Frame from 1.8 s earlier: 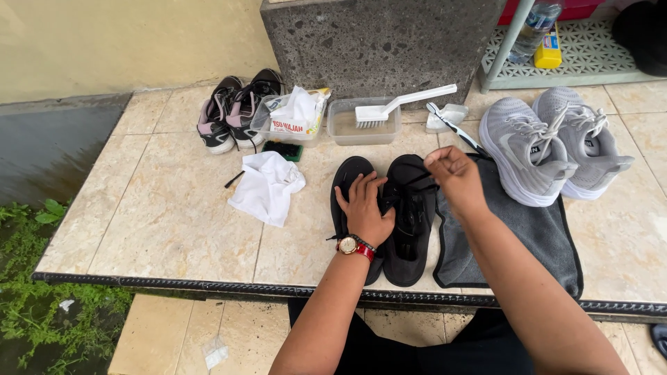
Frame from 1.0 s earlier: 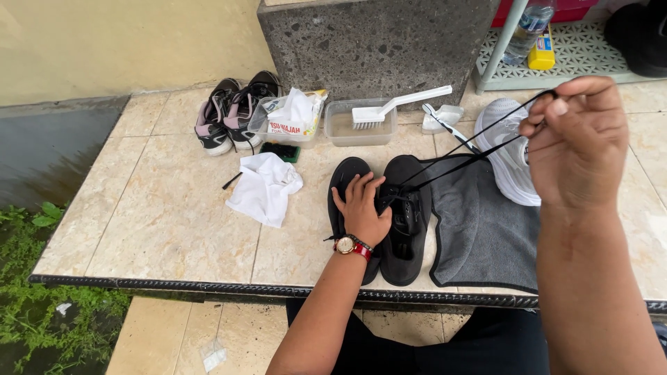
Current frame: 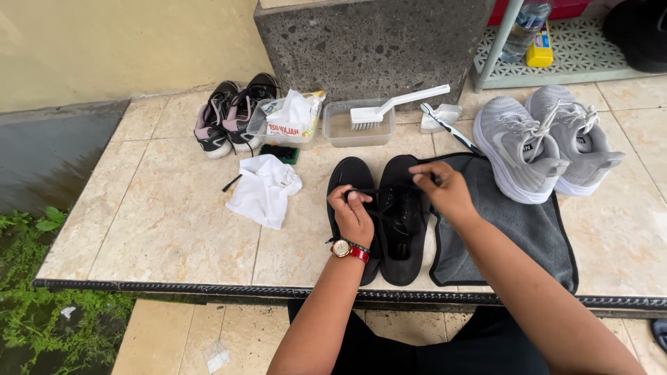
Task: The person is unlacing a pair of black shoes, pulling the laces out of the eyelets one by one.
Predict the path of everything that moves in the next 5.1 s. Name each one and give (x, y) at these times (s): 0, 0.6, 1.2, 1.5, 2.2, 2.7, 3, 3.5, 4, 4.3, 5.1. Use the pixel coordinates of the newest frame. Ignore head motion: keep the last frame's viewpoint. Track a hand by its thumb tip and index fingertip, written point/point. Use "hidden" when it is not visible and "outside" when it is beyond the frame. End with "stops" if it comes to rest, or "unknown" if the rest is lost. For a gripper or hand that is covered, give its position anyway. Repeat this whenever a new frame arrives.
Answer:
black shoelace: (394, 195) (417, 176) (450, 149) (487, 136) (416, 190) (419, 193) (419, 194) (417, 197) (438, 173) (444, 180) (454, 147)
left hand: (350, 195)/(351, 189) (369, 195)/(383, 198) (399, 208)/(389, 189) (395, 209)/(391, 192) (386, 203)/(382, 205) stops
right hand: (417, 178)/(414, 170) (422, 151)/(419, 151) (480, 103)/(479, 105) (562, 79)/(568, 84) (407, 195)/(405, 184) (412, 192)/(412, 193) (407, 200)/(412, 180) (401, 196)/(409, 203) (452, 144)/(451, 155) (430, 159)/(440, 141) (465, 128)/(472, 131)

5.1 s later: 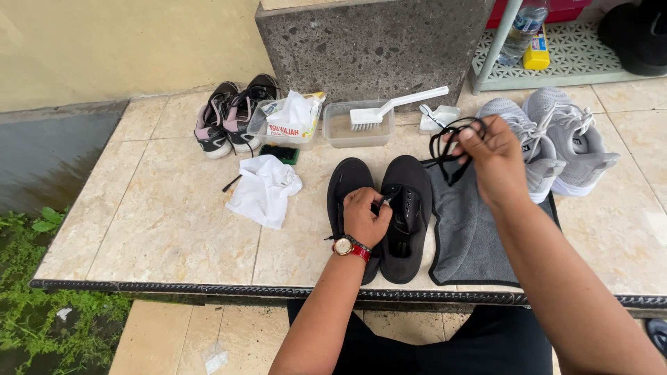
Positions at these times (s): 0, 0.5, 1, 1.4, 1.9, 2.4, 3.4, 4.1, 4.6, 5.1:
black canvas shoe: (348, 214) (348, 214) (348, 214) (358, 222) stops
black shoelace: (452, 148) (481, 147) (450, 171) (445, 173) stops
black shoelace: hidden hidden hidden (352, 212) (352, 212) (352, 212) (347, 199) (358, 202) (352, 207) (349, 209)
left hand: (384, 204)/(380, 204) (384, 204)/(381, 204) (387, 205)/(384, 204) (340, 188)/(345, 182) (355, 239)/(340, 211) (336, 218)/(335, 219) (338, 198)/(352, 198) (348, 210)/(349, 202) (337, 209)/(339, 204) (330, 211)/(334, 208)
right hand: (463, 130)/(471, 132) (482, 124)/(490, 119) (438, 193)/(446, 175) (413, 229)/(420, 208) (422, 216)/(424, 214) (427, 216)/(428, 215) (350, 204)/(353, 199) (370, 187)/(369, 188) (363, 207)/(356, 202) (362, 194)/(359, 200)

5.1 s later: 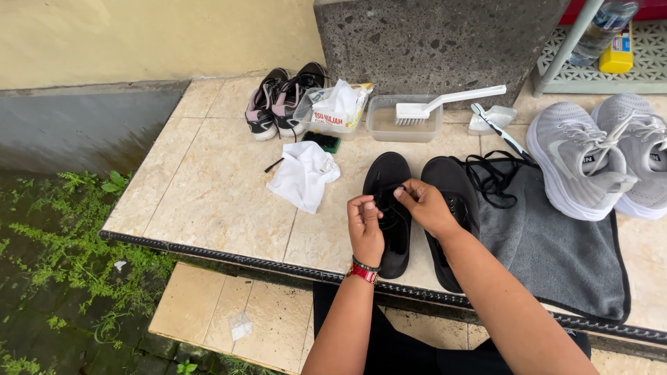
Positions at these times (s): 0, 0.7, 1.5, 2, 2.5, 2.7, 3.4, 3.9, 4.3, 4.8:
black shoelace: (386, 203) (381, 199) (381, 204) (355, 206) (384, 207) (387, 206) (388, 199) (390, 195) stops
left hand: (367, 203)/(372, 200) (377, 201)/(355, 184) (376, 199)/(373, 197) (301, 179)/(309, 175) (376, 214)/(368, 197) (383, 212)/(380, 197) (377, 205)/(378, 195) (378, 206)/(383, 194) (379, 202)/(381, 201) (379, 206)/(380, 207)
right hand: (401, 190)/(397, 195) (410, 170)/(398, 195) (392, 203)/(389, 195) (392, 207)/(390, 201) (397, 197)/(395, 201) (398, 195)/(395, 200) (400, 192)/(396, 198) stops

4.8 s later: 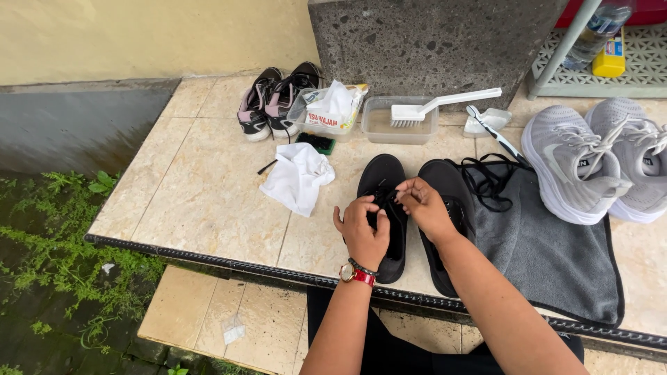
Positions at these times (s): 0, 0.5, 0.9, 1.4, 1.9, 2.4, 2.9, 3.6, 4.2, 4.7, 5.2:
right hand: (402, 194)/(398, 191) (395, 202)/(392, 198) (395, 200)/(394, 198) (417, 189)/(411, 187) (394, 199)/(394, 188) (404, 194)/(400, 190) (409, 192)/(405, 190) (390, 209)/(395, 185) (402, 212)/(398, 189) (401, 209)/(402, 201) (400, 210)/(404, 197)

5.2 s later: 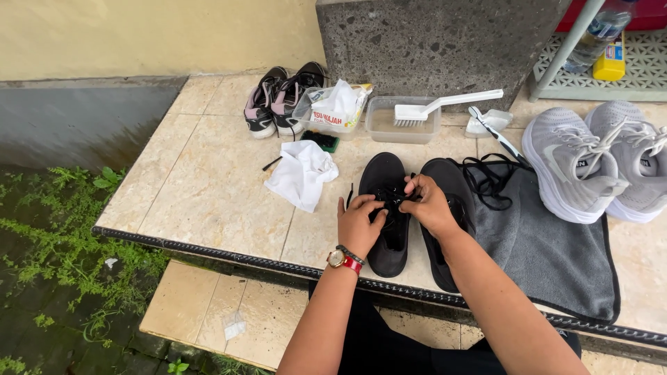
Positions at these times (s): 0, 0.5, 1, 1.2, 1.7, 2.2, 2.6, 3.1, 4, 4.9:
left hand: (383, 208)/(382, 202) (369, 193)/(372, 192) (371, 210)/(371, 191) (371, 199)/(375, 196) (367, 202)/(370, 180) (370, 198)/(370, 172) (376, 209)/(374, 203) (358, 177)/(361, 180) (379, 197)/(374, 199) (368, 197)/(355, 179)

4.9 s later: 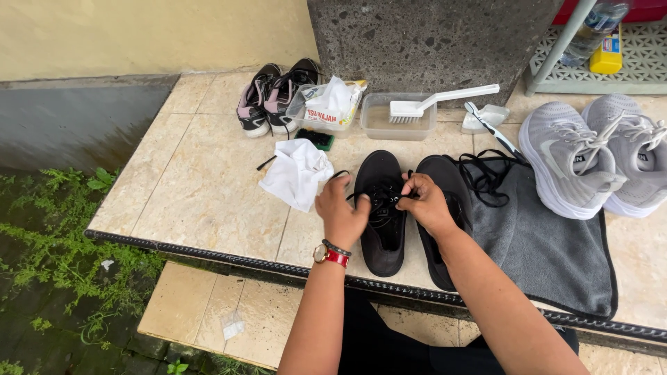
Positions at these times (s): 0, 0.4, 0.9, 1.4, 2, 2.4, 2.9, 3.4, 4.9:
black shoelace: (373, 195) (383, 193) (384, 195) (379, 196) (394, 189) (423, 181) (380, 205) (377, 206) (383, 198)
left hand: (364, 196)/(350, 177) (372, 206)/(379, 191) (372, 204)/(371, 199) (372, 208)/(374, 225) (374, 211)/(367, 221) (372, 212)/(371, 197) (369, 207)/(367, 200) (362, 202)/(364, 210) (367, 216)/(371, 205)
right hand: (400, 203)/(403, 195) (413, 180)/(416, 202) (408, 186)/(400, 183) (397, 200)/(393, 188) (417, 175)/(415, 166) (472, 141)/(474, 114) (393, 200)/(386, 183) (378, 202)/(376, 196) (403, 177)/(401, 180)

